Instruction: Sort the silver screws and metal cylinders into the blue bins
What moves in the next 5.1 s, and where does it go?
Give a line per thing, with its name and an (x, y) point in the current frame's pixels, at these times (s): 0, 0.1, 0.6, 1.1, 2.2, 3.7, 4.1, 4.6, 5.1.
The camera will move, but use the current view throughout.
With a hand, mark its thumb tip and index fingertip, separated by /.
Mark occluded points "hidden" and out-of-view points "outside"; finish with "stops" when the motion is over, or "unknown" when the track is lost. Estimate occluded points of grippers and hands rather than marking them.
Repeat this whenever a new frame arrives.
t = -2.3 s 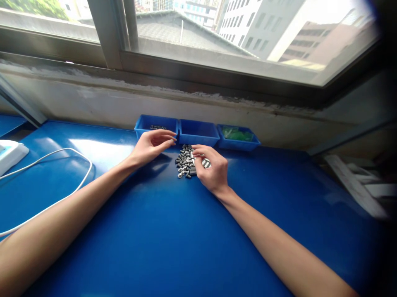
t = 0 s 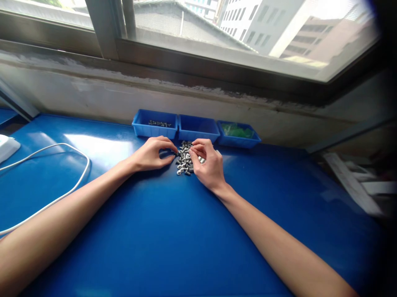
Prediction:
small silver screw: (177, 154) (177, 154) (175, 148) (163, 124) hidden hidden hidden hidden hidden
small silver screw: hidden hidden hidden hidden (180, 154) (178, 152) (172, 135) hidden hidden
left hand: (174, 156)/(179, 154) (174, 156)/(179, 155) (175, 149)/(178, 148) (168, 126)/(164, 124) (178, 158)/(182, 155) (180, 153)/(175, 151) (175, 138)/(171, 134) (178, 141)/(178, 136) (187, 175)/(188, 162)
right hand: (190, 151)/(192, 146) (190, 152)/(192, 145) (190, 152)/(190, 150) (194, 153)/(188, 151) (195, 154)/(189, 152) (194, 153)/(188, 153) (196, 152)/(190, 151) (207, 144)/(203, 143) (211, 182)/(211, 180)

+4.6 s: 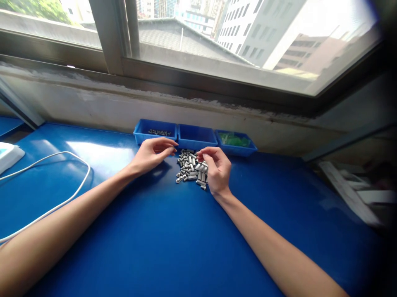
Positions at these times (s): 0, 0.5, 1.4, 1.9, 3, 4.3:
small silver screw: hidden hidden (196, 183) (189, 167) (168, 144) hidden
left hand: (177, 150)/(177, 145) (185, 184)/(187, 170) (185, 182)/(186, 168) (188, 171)/(190, 161) (170, 146)/(169, 144) (173, 152)/(171, 151)
right hand: (204, 153)/(201, 152) (209, 190)/(209, 188) (202, 187)/(200, 187) (189, 170)/(190, 164) (190, 179)/(185, 172) (184, 178)/(180, 176)

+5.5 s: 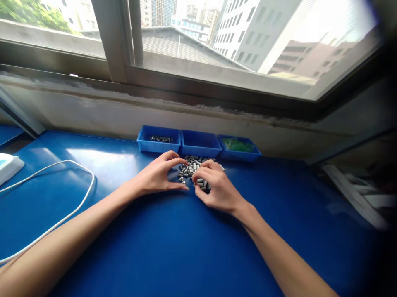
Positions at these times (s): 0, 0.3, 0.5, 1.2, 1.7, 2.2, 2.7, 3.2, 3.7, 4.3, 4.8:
small silver screw: hidden hidden hidden hidden (181, 167) (180, 163) (167, 138) hidden hidden hidden hidden
small silver screw: hidden hidden hidden hidden hidden hidden hidden hidden (175, 164) (176, 164) (165, 140)
left hand: (188, 186)/(188, 164) (186, 179)/(182, 156) (185, 179)/(181, 154) (184, 174)/(182, 166) (184, 170)/(182, 165) (182, 166)/(179, 161) (171, 140)/(167, 130) (175, 166)/(186, 160) (175, 165)/(176, 165) (179, 164)/(177, 163) (171, 145)/(166, 132)
right hand: (199, 183)/(196, 184) (198, 176)/(196, 177) (195, 178)/(195, 178) (194, 178)/(193, 177) (201, 179)/(194, 178) (196, 175)/(188, 175) (188, 179)/(184, 176) (195, 172)/(191, 172) (194, 173)/(190, 173) (193, 173)/(187, 171) (190, 175)/(185, 172)

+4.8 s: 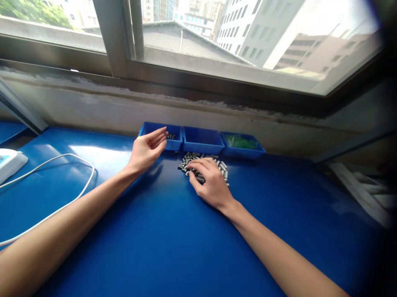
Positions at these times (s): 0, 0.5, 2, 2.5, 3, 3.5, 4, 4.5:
small silver screw: hidden hidden hidden hidden hidden (177, 162) (178, 154) (169, 135)
left hand: (172, 140)/(167, 127) (175, 153)/(182, 147) (178, 159)/(179, 156) (175, 162)/(181, 157) (173, 157)/(181, 155) (175, 162)/(181, 161) (180, 156)/(178, 154) (171, 139)/(170, 136)

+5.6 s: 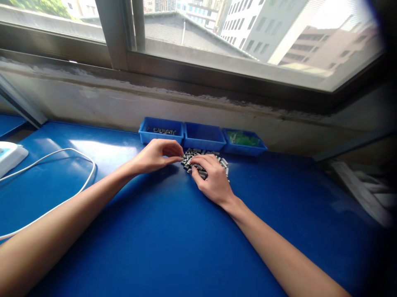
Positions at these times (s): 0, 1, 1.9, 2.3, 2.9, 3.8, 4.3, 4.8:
small silver screw: hidden (189, 170) (180, 151) hidden hidden hidden hidden hidden
left hand: (186, 159)/(182, 156) (188, 172)/(195, 171) (178, 154)/(178, 152) (174, 155)/(181, 149) (179, 150)/(180, 147) (182, 153)/(180, 152) (180, 158)/(183, 155) (181, 160)/(181, 160)
right hand: (195, 167)/(189, 164) (206, 164)/(198, 162) (201, 166)/(195, 167) stops

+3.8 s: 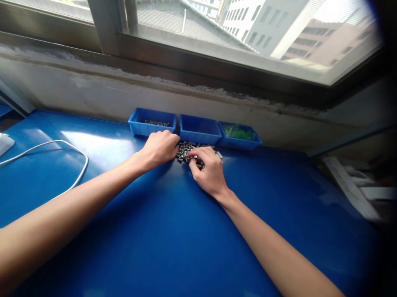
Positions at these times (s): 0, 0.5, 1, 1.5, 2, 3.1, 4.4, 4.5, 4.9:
small silver screw: hidden hidden (176, 151) (178, 144) (164, 120) hidden hidden hidden hidden
left hand: (177, 145)/(175, 145) (174, 150)/(178, 148) (176, 153)/(175, 152) (180, 144)/(176, 142) (165, 119)/(164, 114) (180, 141)/(184, 141) (177, 161)/(178, 160) (176, 160)/(178, 160) (172, 157)/(179, 157)

